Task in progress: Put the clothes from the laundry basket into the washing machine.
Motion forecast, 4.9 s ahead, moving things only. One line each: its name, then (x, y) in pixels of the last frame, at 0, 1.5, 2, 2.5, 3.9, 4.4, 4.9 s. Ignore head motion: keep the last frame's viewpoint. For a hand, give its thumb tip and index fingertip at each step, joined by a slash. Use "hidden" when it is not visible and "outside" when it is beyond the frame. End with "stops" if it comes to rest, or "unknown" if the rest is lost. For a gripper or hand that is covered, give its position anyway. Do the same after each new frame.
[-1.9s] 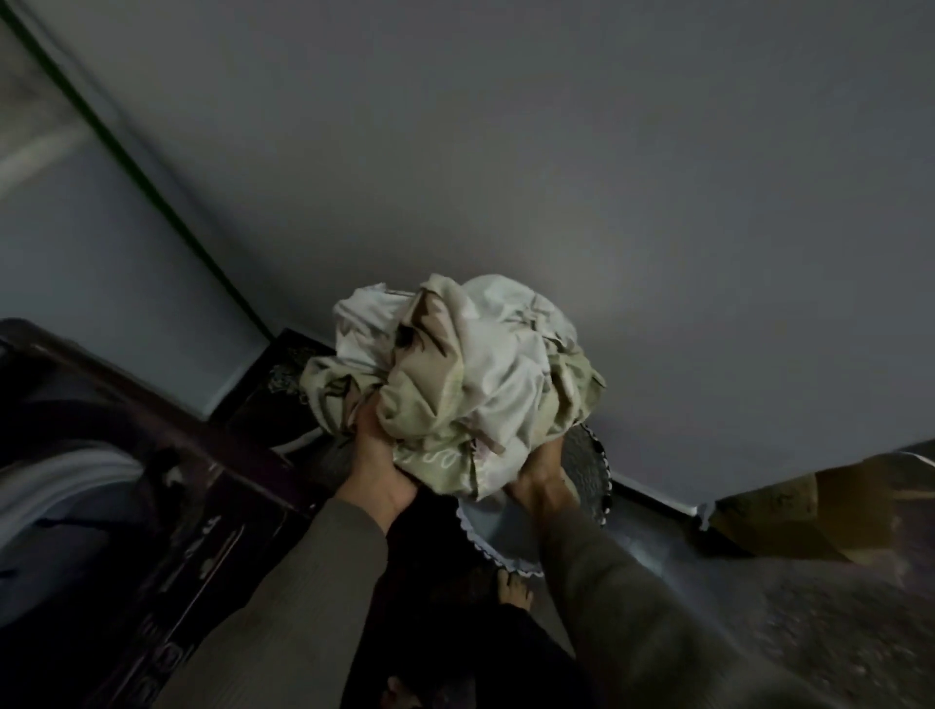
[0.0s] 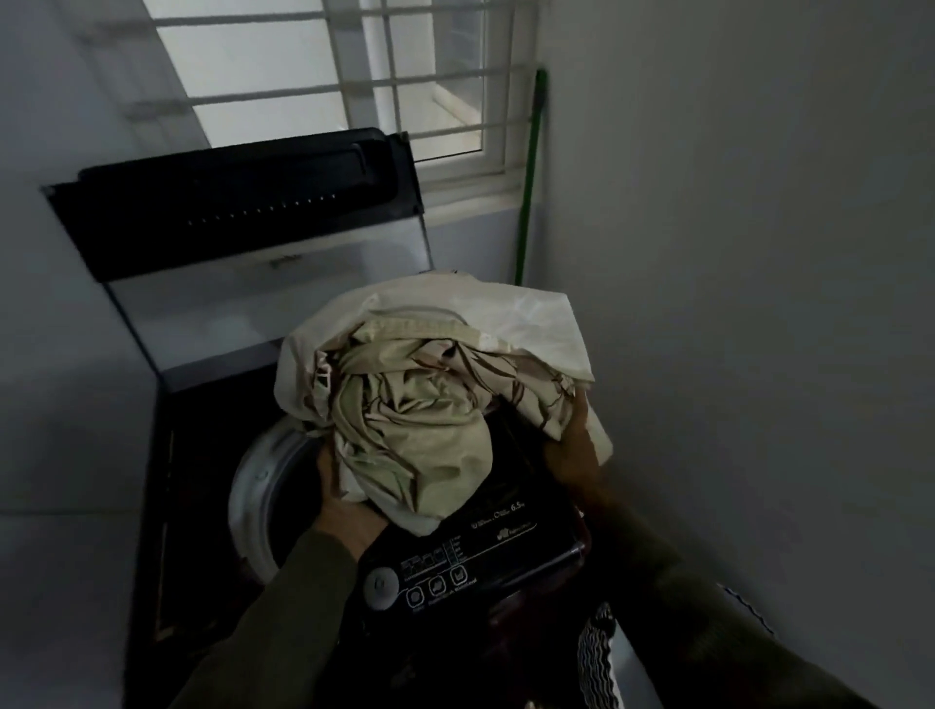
cream and olive cloth bundle: hidden (360, 441) (360, 472) (360, 471) (403, 484) (404, 476) (404, 476)

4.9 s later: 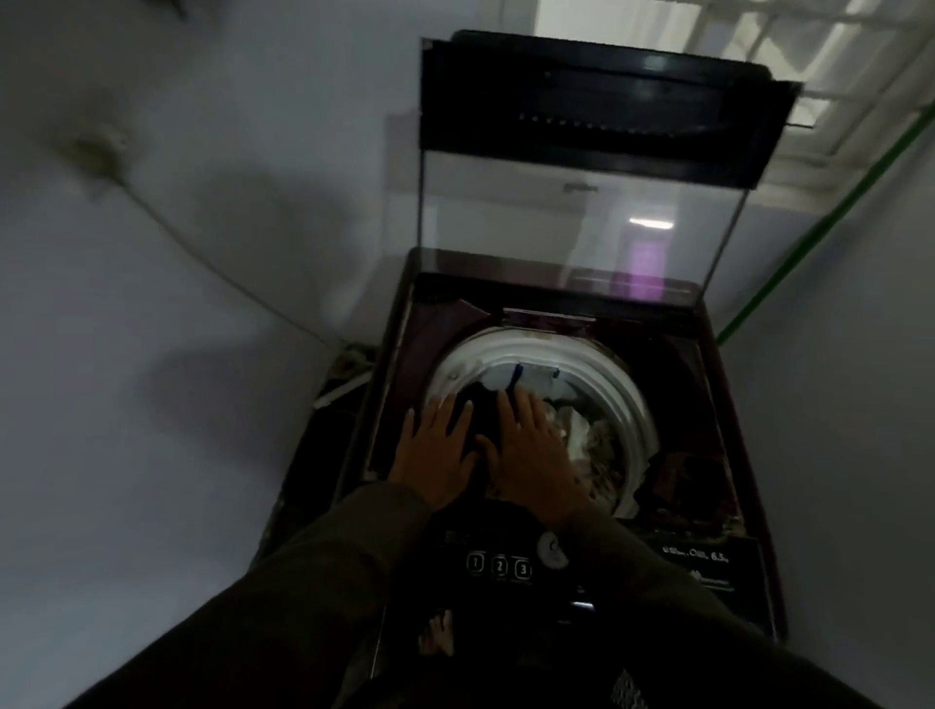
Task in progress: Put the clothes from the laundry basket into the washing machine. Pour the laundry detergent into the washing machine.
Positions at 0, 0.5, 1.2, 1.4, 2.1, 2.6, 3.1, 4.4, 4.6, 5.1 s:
colourful Ghadi detergent packet: hidden outside outside outside outside (265, 699) (291, 695) (510, 681) (613, 679) (817, 673)
left hand: (476, 445)/(466, 398) (338, 586)/(294, 537) outside outside outside outside (264, 695)/(260, 679) (433, 603)/(473, 601) (537, 574)/(584, 585) (720, 576)/(768, 594)
right hand: (479, 427)/(505, 389) (340, 556)/(341, 477) outside outside outside outside/(206, 707) (288, 680)/(297, 666) outside outside outside

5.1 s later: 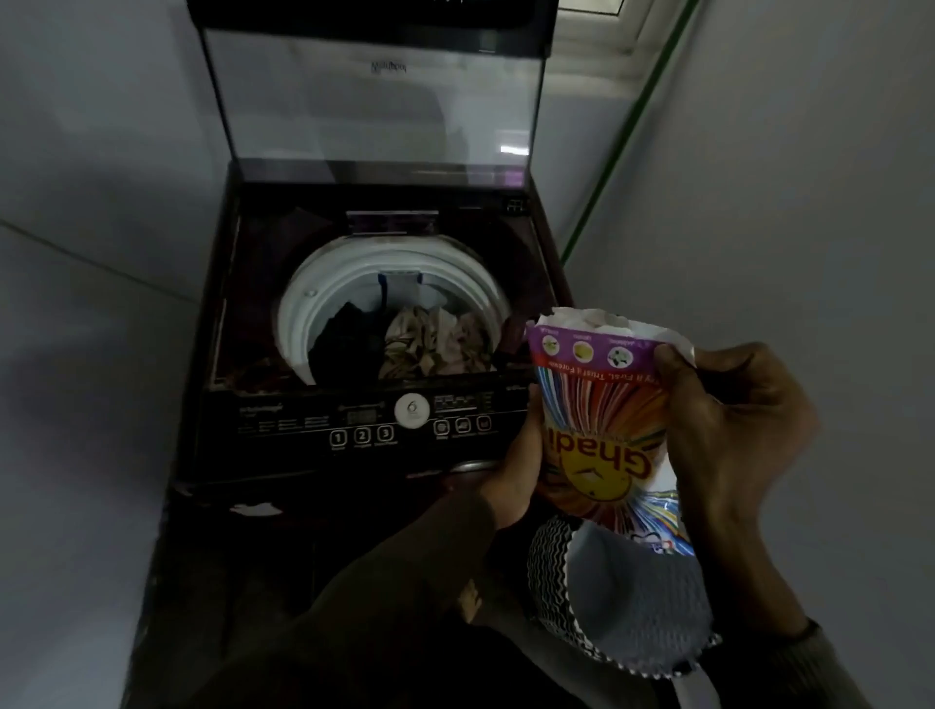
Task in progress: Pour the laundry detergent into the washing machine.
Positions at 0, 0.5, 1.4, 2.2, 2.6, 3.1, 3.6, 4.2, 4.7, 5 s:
colourful Ghadi detergent packet: (606, 431) (619, 382) (586, 377) (579, 373) (575, 367) (575, 367) (575, 364) (577, 350) (540, 273) (416, 251)
left hand: (539, 386)/(581, 395) (558, 369)/(602, 398) (542, 375)/(591, 428) (532, 383)/(585, 426) (528, 372)/(576, 414) (528, 369)/(575, 411) (531, 379)/(574, 412) (534, 352)/(576, 394) (493, 295)/(488, 316) (377, 285)/(379, 287)
right hand: (668, 347)/(686, 366) (653, 275)/(661, 284) (612, 276)/(615, 275) (598, 275)/(600, 276) (594, 273)/(598, 272) (593, 272)/(597, 272) (606, 270)/(608, 269) (652, 271)/(671, 278) (647, 268)/(661, 281) (527, 231)/(530, 224)

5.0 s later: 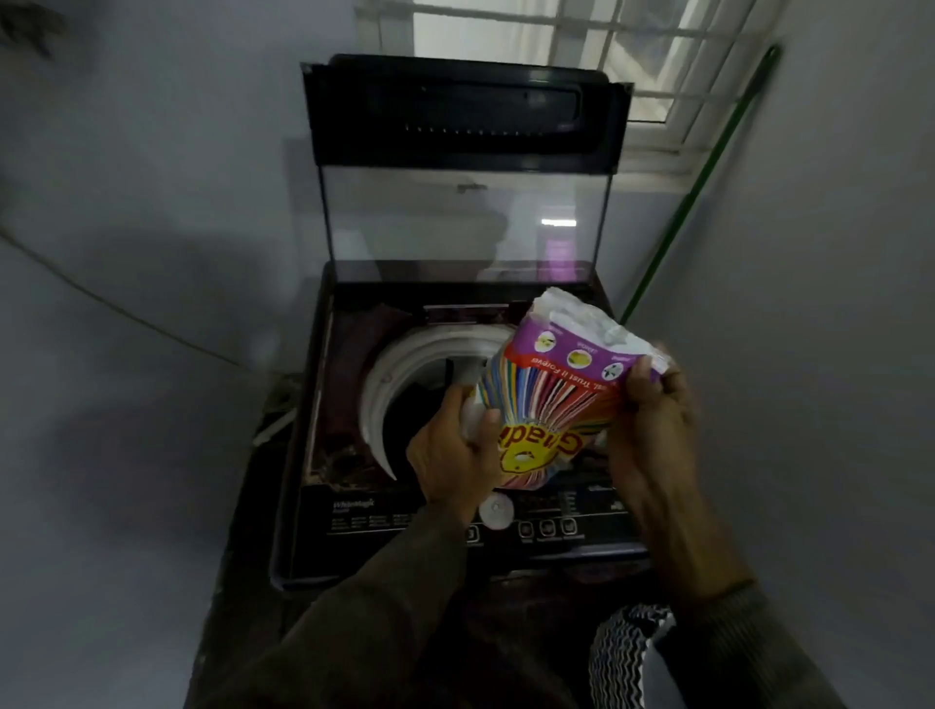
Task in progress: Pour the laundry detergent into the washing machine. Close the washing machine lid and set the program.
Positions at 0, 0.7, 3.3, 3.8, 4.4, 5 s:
colourful Ghadi detergent packet: (552, 395) (286, 460) outside outside outside hidden
left hand: (491, 404)/(479, 395) (218, 482)/(210, 465) outside outside outside/(378, 658) (465, 485)/(436, 432)
right hand: (634, 358)/(630, 345) (302, 365)/(287, 354) outside outside (421, 691)/(432, 619) (499, 496)/(527, 439)

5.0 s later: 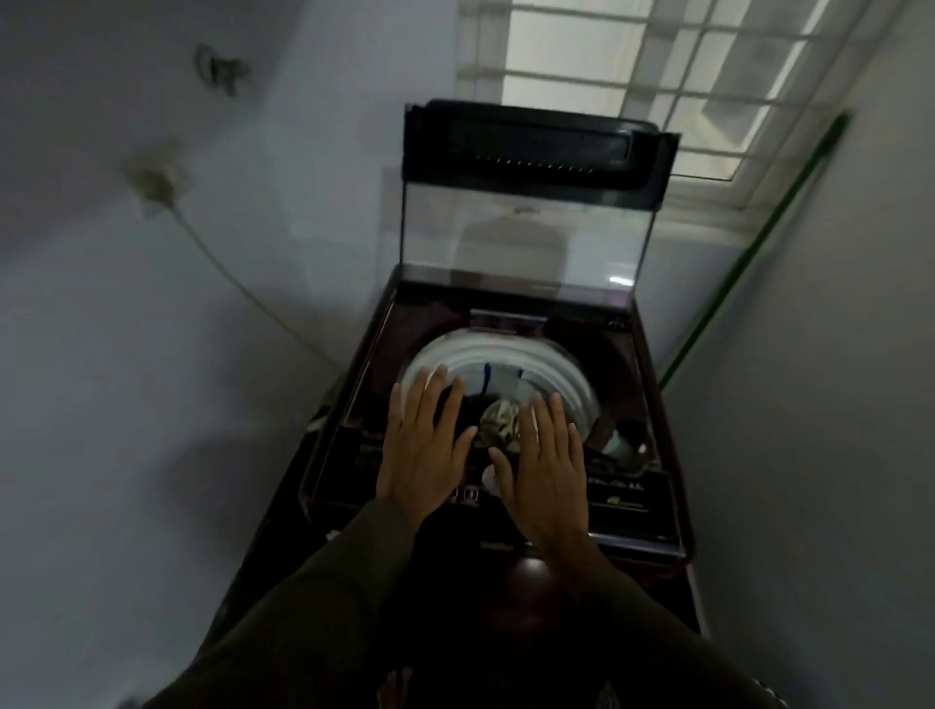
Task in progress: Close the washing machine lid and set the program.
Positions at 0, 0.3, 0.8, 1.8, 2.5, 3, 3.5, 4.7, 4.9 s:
glass washing machine lid: (529, 197) (529, 197) (529, 197) (534, 196) (539, 199) (532, 261) (512, 344) (510, 368) (515, 363)
left hand: (469, 427)/(455, 382) (472, 328)/(465, 290) (508, 215)/(503, 178) (531, 115)/(514, 101) (523, 111)/(505, 119) (503, 242)/(472, 238) (480, 393)/(460, 342) (464, 405)/(450, 391) (452, 416)/(447, 393)
right hand: (498, 448)/(534, 407) (521, 366)/(558, 341) (559, 256)/(597, 230) (578, 122)/(600, 110) (590, 121)/(609, 138) (590, 262)/(604, 248) (572, 409)/(569, 373) (524, 429)/(544, 400) (524, 423)/(547, 403)

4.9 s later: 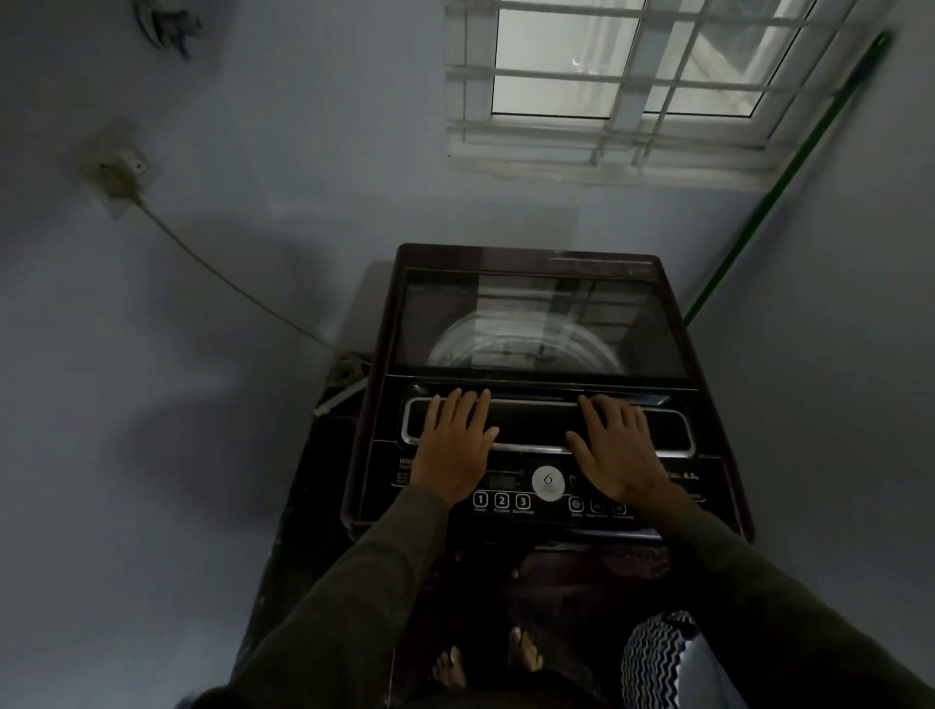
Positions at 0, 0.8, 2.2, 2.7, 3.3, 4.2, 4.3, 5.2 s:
left hand: (491, 428)/(478, 400) (393, 378)/(369, 353) (100, 218)/(51, 146) (110, 218)/(61, 147) (154, 239)/(113, 178) (423, 354)/(403, 326) (435, 376)/(414, 347) (442, 481)/(407, 425)
right hand: (571, 430)/(585, 400) (431, 374)/(443, 337) (95, 190)/(132, 171) (102, 202)/(130, 177) (210, 231)/(230, 188) (450, 330)/(473, 288) (465, 349)/(487, 305) (486, 525)/(492, 483)

